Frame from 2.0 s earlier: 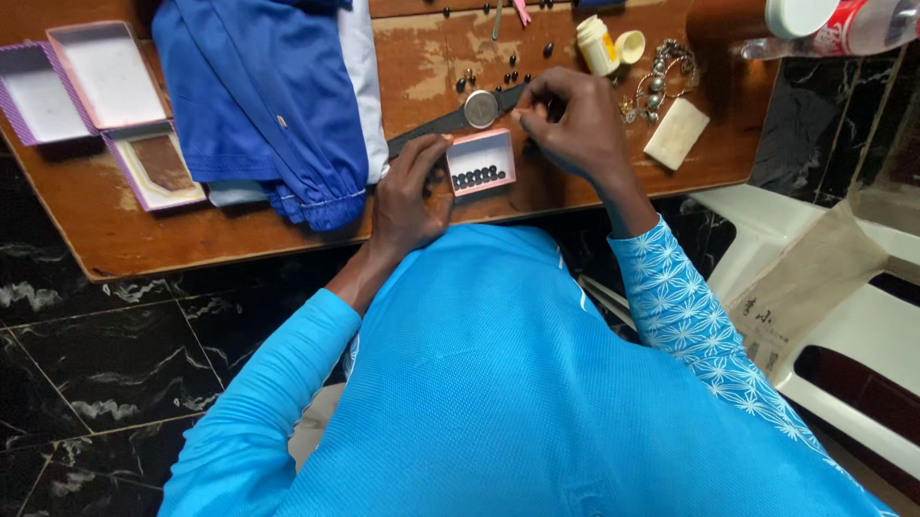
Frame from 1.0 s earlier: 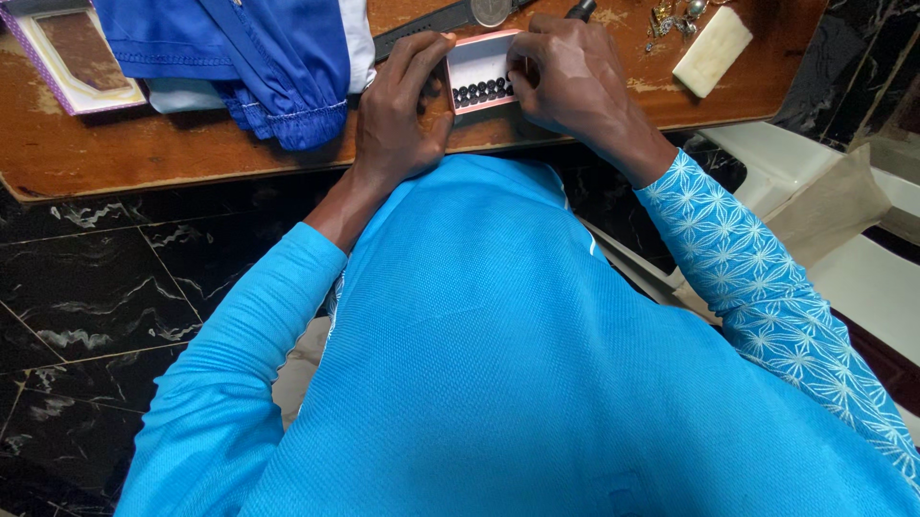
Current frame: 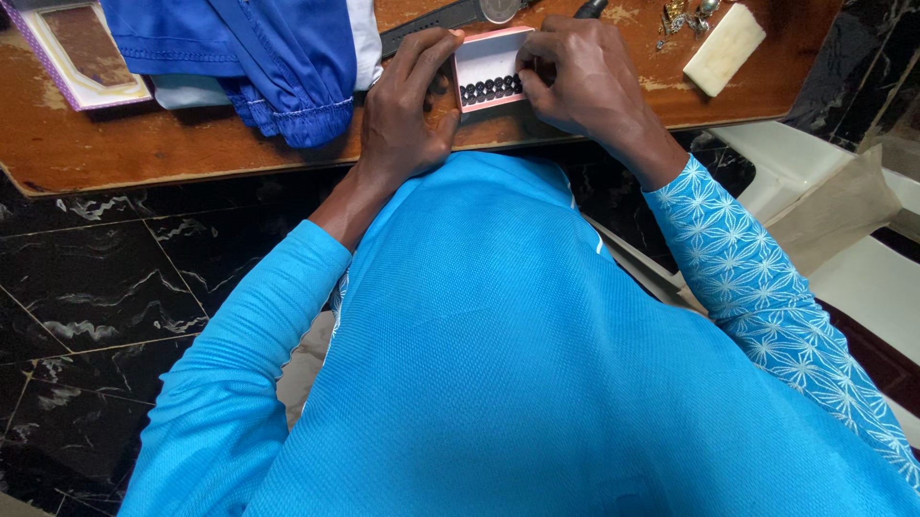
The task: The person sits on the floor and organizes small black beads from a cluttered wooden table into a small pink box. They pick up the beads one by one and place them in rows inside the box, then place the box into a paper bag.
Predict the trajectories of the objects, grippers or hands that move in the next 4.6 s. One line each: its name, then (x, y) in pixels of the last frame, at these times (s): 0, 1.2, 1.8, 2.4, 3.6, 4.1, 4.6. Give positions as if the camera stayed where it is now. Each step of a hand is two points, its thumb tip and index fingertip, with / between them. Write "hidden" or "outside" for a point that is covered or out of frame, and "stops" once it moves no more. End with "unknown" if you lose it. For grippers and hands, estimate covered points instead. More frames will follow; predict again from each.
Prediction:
right hand: (527, 70)/(533, 60) (491, 147)/(479, 111) (500, 140)/(493, 105) (505, 138)/(503, 102) outside unknown

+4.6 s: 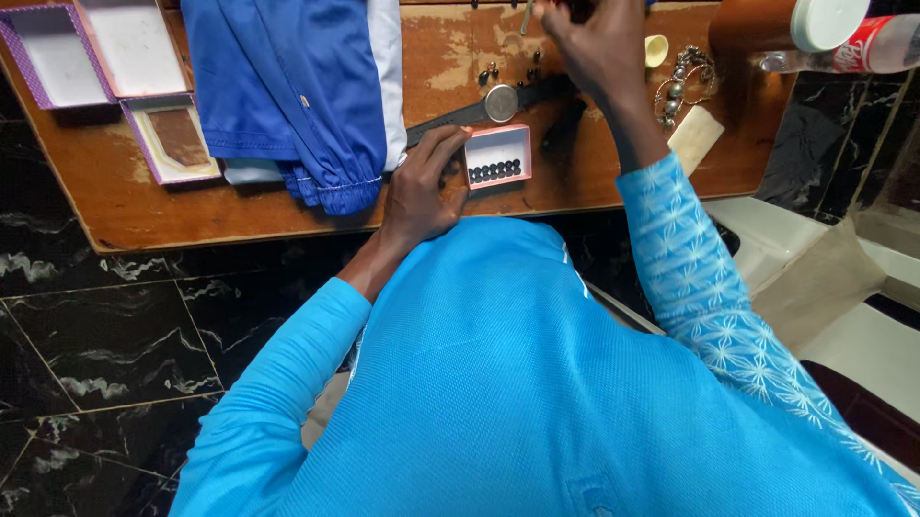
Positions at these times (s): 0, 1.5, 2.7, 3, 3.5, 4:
left hand: (461, 188)/(468, 129) (461, 193)/(463, 136) (460, 195)/(467, 135) (462, 201)/(469, 136) (472, 205)/(465, 131) (473, 206)/(458, 125)
right hand: (547, 14)/(547, 10) (475, 165)/(467, 153) (559, 143)/(556, 138) (541, 166)/(540, 158) (557, 147)/(561, 134) (534, 152)/(540, 128)

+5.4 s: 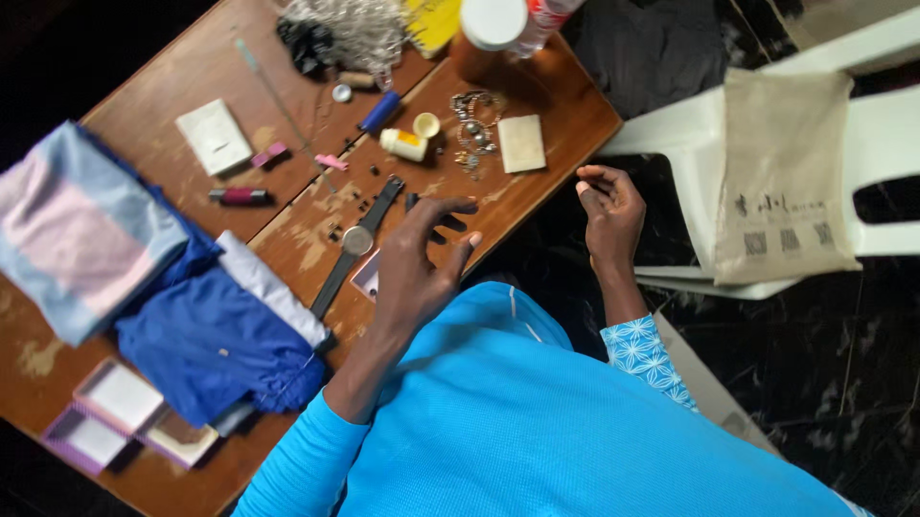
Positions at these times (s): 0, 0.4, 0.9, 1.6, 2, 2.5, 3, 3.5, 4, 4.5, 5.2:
small pink box: (369, 277) (369, 277) (369, 277) (369, 277) (369, 277) (369, 277) (369, 277) (369, 277) (369, 277) (265, 200) (524, 185)
beige printed bag: (783, 175) (783, 175) (743, 186) (652, 186) (655, 186) (583, 175) (633, 175) (545, 193) (486, 204) (473, 205) (503, 225)
small black bead: (322, 255) (322, 255) (322, 255) (322, 255) (322, 255) (322, 255) (322, 255) (322, 255) (322, 255) (322, 255) (526, 198)
left hand: (476, 236)/(469, 204) (581, 195)/(596, 140) (569, 203)/(582, 153) (568, 134)/(572, 156) (558, 217)/(555, 223) (546, 221)/(530, 228) (525, 216)/(528, 199) (505, 253)/(511, 241) (484, 269)/(481, 261) (487, 263)/(484, 257) (517, 250)/(504, 253)
right hand: (579, 186)/(585, 169) (636, 204)/(655, 199) (654, 273)/(666, 267) (588, 323)/(595, 325) (583, 274)/(589, 261) (547, 231)/(550, 224) (655, 232)/(660, 226) (599, 175)/(604, 165) (362, 256)/(309, 215) (351, 252)/(303, 215) (518, 229)/(557, 189)

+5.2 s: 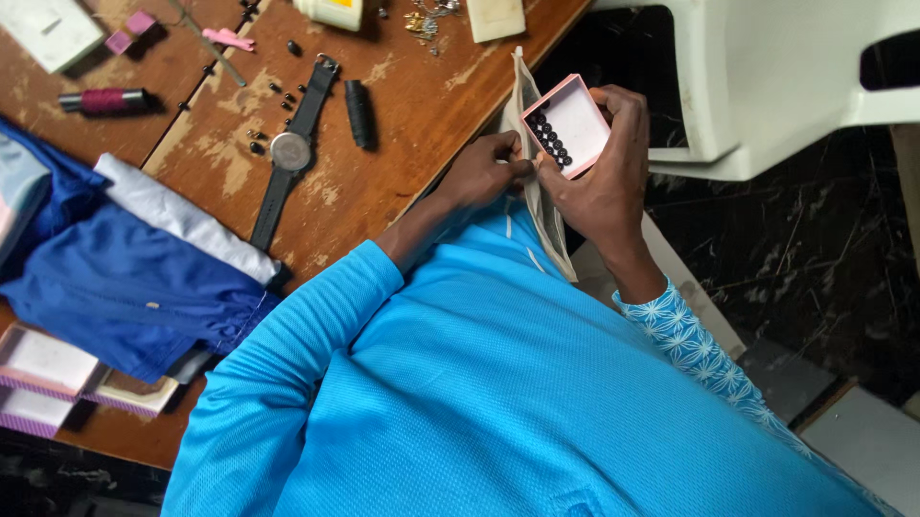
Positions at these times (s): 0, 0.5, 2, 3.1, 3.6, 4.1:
small pink box: (566, 128) (566, 176) hidden (624, 237) (713, 203) hidden
beige printed bag: (535, 172) (553, 116) (560, 153) (569, 142) (666, 104) hidden
left hand: (534, 165)/(519, 170) (534, 163)/(532, 156) (545, 206)/(553, 189) (559, 160)/(553, 154) (614, 152)/(620, 136) (595, 143)/(601, 124)
right hand: (541, 153)/(591, 100) (547, 200)/(593, 154) (563, 151)/(542, 157) (602, 191)/(626, 143) (737, 145)/(749, 160) unknown

